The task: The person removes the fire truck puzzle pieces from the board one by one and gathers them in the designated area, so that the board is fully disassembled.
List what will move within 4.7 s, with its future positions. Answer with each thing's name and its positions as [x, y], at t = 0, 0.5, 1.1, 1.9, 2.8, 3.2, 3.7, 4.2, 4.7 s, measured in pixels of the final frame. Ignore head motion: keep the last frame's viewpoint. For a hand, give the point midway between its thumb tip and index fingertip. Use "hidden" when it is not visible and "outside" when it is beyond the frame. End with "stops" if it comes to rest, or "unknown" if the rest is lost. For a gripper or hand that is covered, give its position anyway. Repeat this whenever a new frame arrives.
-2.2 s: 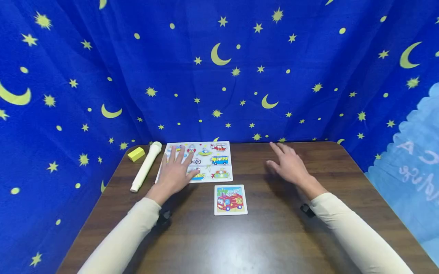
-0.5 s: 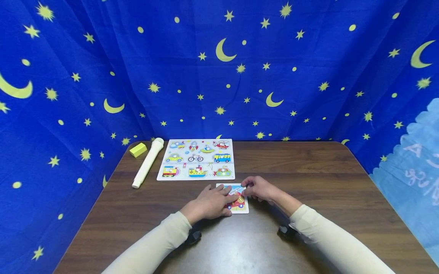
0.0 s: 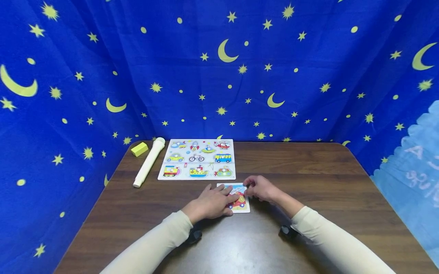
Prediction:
light blue sky corner puzzle piece: [241, 190] [241, 190] [241, 190] [240, 189] [238, 189] [244, 187] [294, 177] stops
right hand: [242, 191] [240, 192] [240, 191] [241, 191] [238, 191] [246, 187] [294, 178] [286, 176] [240, 198]

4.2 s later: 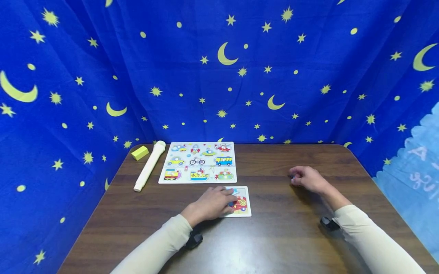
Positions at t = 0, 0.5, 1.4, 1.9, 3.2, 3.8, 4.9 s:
red puzzle piece with yellow hose reel: [243, 202] [243, 202] [243, 202] [242, 200] [302, 188] [300, 189] hidden
left hand: [235, 206] [235, 206] [235, 216] [235, 216] [235, 216] [235, 216] [232, 214]
right hand: [288, 178] [241, 201] [243, 202] [243, 201] [302, 188] [301, 189] [264, 185]

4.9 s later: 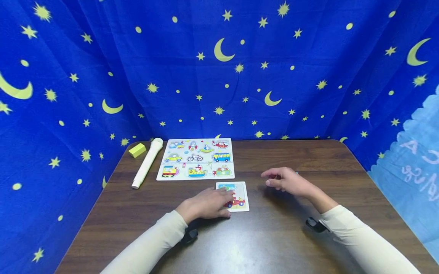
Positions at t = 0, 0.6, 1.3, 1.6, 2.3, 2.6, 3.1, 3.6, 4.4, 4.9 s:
corner puzzle piece with rear wheel: [241, 205] [241, 205] [241, 205] [241, 205] [241, 204] [241, 203] [270, 195] [302, 197] stops
left hand: [230, 210] [230, 196] [231, 197] [230, 197] [231, 197] [231, 197] [231, 197] [230, 197] [228, 197] [227, 206]
right hand: [262, 181] [242, 199] [242, 206] [243, 206] [241, 205] [242, 204] [271, 198] [303, 199] [250, 184] [235, 191]

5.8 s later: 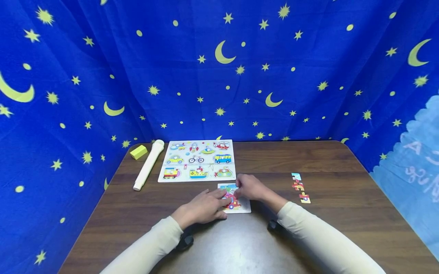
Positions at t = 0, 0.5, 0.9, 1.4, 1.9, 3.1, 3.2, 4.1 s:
blue and green edge puzzle piece: [233, 189] [233, 187] [240, 184] [281, 174] stops
right hand: [235, 193] [234, 190] [243, 185] [283, 174] [285, 173] [233, 198] stops

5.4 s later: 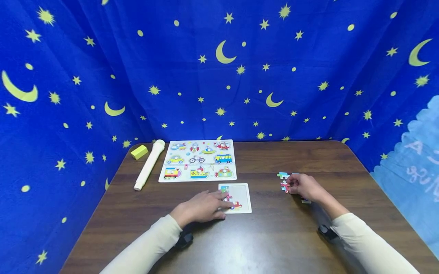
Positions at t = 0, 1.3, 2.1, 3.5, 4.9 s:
red edge puzzle piece with front wheel: [235, 206] [235, 206] [233, 206] [287, 199] [290, 198]
left hand: [228, 212] [227, 198] [226, 199] unknown
right hand: [286, 188] [236, 204] [235, 209] [285, 197] [230, 196]

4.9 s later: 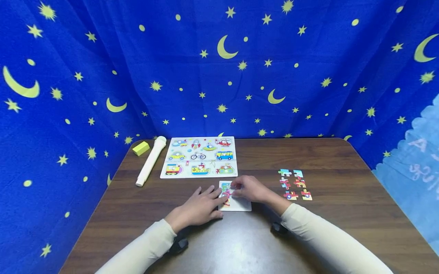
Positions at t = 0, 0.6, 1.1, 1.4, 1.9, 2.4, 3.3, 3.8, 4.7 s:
green tree corner puzzle piece: [226, 186] [226, 186] [225, 186] [226, 186] [250, 176] [270, 171] stops
right hand: [231, 193] [229, 193] [229, 192] [228, 191] [253, 180] [273, 174] [243, 185] [228, 196] [230, 194]

